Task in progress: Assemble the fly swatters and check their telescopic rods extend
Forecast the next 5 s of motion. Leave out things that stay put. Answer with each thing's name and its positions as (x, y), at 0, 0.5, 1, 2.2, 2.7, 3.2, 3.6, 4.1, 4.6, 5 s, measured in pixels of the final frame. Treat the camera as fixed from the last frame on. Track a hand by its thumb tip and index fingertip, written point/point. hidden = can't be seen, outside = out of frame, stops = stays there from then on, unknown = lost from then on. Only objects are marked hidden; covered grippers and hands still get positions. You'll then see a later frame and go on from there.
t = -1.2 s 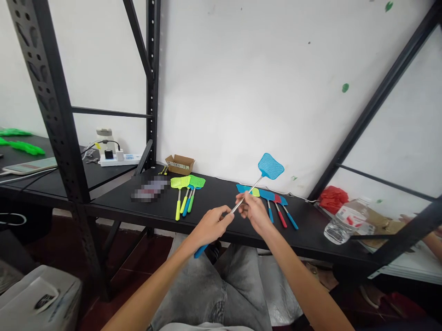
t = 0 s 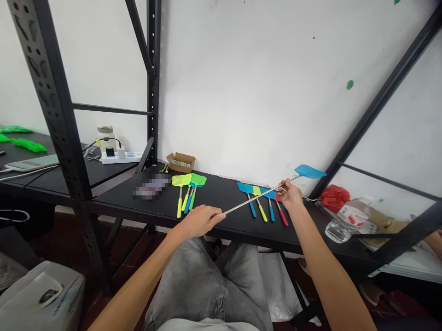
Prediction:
blue telescopic fly swatter: (254, 199) (255, 197) (243, 194) (232, 191) (242, 186) (254, 190) (250, 191) (233, 201) (229, 191) (245, 193)
left hand: (226, 215)/(214, 226) (215, 213)/(199, 221) (184, 215)/(174, 219) (153, 201)/(152, 198) (195, 196)/(193, 195) (216, 200)/(211, 200) (232, 205)/(228, 215) (231, 213)/(235, 211) (227, 198)/(228, 194) (199, 203)/(200, 200)
right hand: (285, 177)/(283, 182) (300, 179)/(297, 181) (300, 177)/(296, 179) (327, 186)/(320, 184) (286, 178)/(274, 175) (278, 182)/(264, 181) (238, 196)/(229, 194) (231, 191)/(230, 192) (233, 206)/(229, 208) (243, 201)/(244, 197)

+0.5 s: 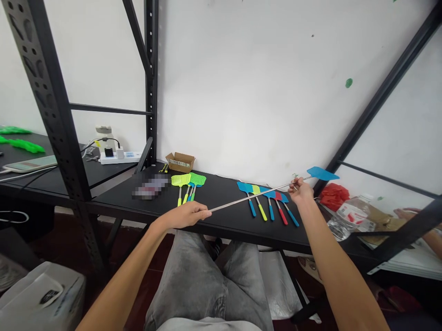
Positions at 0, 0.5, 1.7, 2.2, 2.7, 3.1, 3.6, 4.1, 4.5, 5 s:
blue telescopic fly swatter: (254, 196) (242, 193) (231, 190) (242, 185) (255, 189) (253, 190) (232, 200) (229, 190) (245, 192) (245, 193)
left hand: (214, 213)/(199, 221) (184, 215)/(173, 219) (153, 200)/(151, 198) (194, 196)/(193, 194) (215, 200)/(211, 199) (231, 204)/(227, 215) (230, 213)/(234, 211) (226, 198)/(227, 193) (198, 203)/(199, 200) (201, 205)/(207, 201)
right hand: (299, 178)/(296, 179) (300, 176)/(296, 177) (327, 185)/(319, 182) (285, 177)/(273, 174) (277, 181)/(263, 180) (237, 195)/(228, 193) (231, 191)/(230, 191) (232, 205)/(229, 208) (242, 201)/(244, 196) (239, 208)/(238, 204)

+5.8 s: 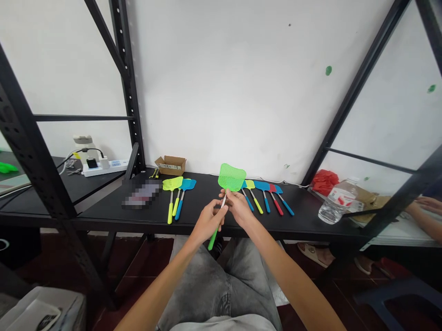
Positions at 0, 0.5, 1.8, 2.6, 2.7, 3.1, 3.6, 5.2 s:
green telescopic fly swatter: (224, 200) (224, 200) (236, 200) (235, 196) (234, 198) (241, 198) (229, 192) (227, 195)
left hand: (226, 207)/(227, 207) (224, 203)/(225, 214) (228, 211)/(221, 223) (227, 211)/(221, 223) (226, 211)/(220, 223) (223, 216)/(215, 228) (190, 207)/(183, 212) (176, 202)/(172, 208)
right hand: (226, 189)/(222, 192) (226, 188)/(223, 192) (250, 176)/(249, 184) (235, 190)/(231, 196) (235, 188)/(232, 194) (258, 177)/(257, 181) (270, 176)/(268, 176) (293, 180)/(282, 183)

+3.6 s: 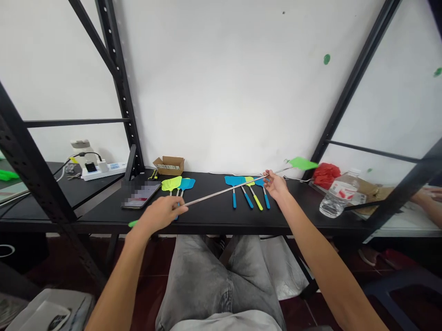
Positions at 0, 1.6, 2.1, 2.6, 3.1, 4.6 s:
green telescopic fly swatter: (227, 190) (224, 193) (228, 193) (235, 194) (235, 193) (220, 193)
left hand: (187, 207)/(181, 212) (173, 202)/(170, 208) (173, 203)/(171, 208) (201, 204)/(198, 215) (206, 203)/(202, 212) (221, 206)/(220, 199)
right hand: (269, 171)/(267, 172) (292, 175)/(281, 178) (292, 180)/(281, 180) (268, 179)/(255, 184) (262, 181)/(248, 186) (221, 202)/(223, 192)

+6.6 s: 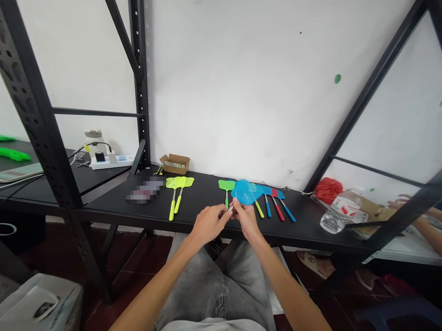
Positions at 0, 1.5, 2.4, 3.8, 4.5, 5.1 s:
blue telescopic fly swatter: (233, 206) (252, 206) (250, 197) (250, 200) (250, 198) (252, 193)
left hand: (231, 212)/(228, 221) (206, 215)/(194, 223) (210, 209)/(203, 219) (218, 211)/(214, 223) (220, 210)/(217, 223) (216, 208)/(209, 220)
right hand: (235, 200)/(230, 207) (302, 177)/(300, 187) (292, 181)/(287, 178) (290, 180)/(287, 176) (281, 183)/(277, 184) (277, 180)/(276, 182)

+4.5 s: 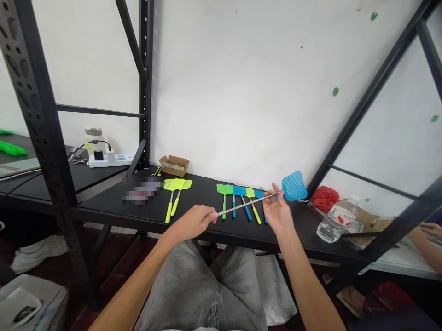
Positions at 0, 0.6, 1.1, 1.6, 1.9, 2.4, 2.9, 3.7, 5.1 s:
blue telescopic fly swatter: (249, 203) (251, 199) (250, 199) (246, 201) (246, 198) (225, 190) (211, 191) (206, 192) (236, 201)
left hand: (218, 214)/(215, 227) (214, 212)/(207, 224) (192, 216)/(185, 224) (191, 214)/(186, 220) (188, 207)/(188, 205) (204, 192)/(205, 195) (170, 183)/(171, 185) (157, 182)/(163, 185) (189, 187)/(194, 193)
right hand: (280, 190)/(275, 190) (275, 186)/(274, 188) (292, 186)/(290, 186) (292, 192)/(288, 191) (285, 191)/(281, 189) (271, 193)/(269, 191) (282, 194)/(275, 194) (290, 198)/(274, 194) (286, 199)/(271, 199)

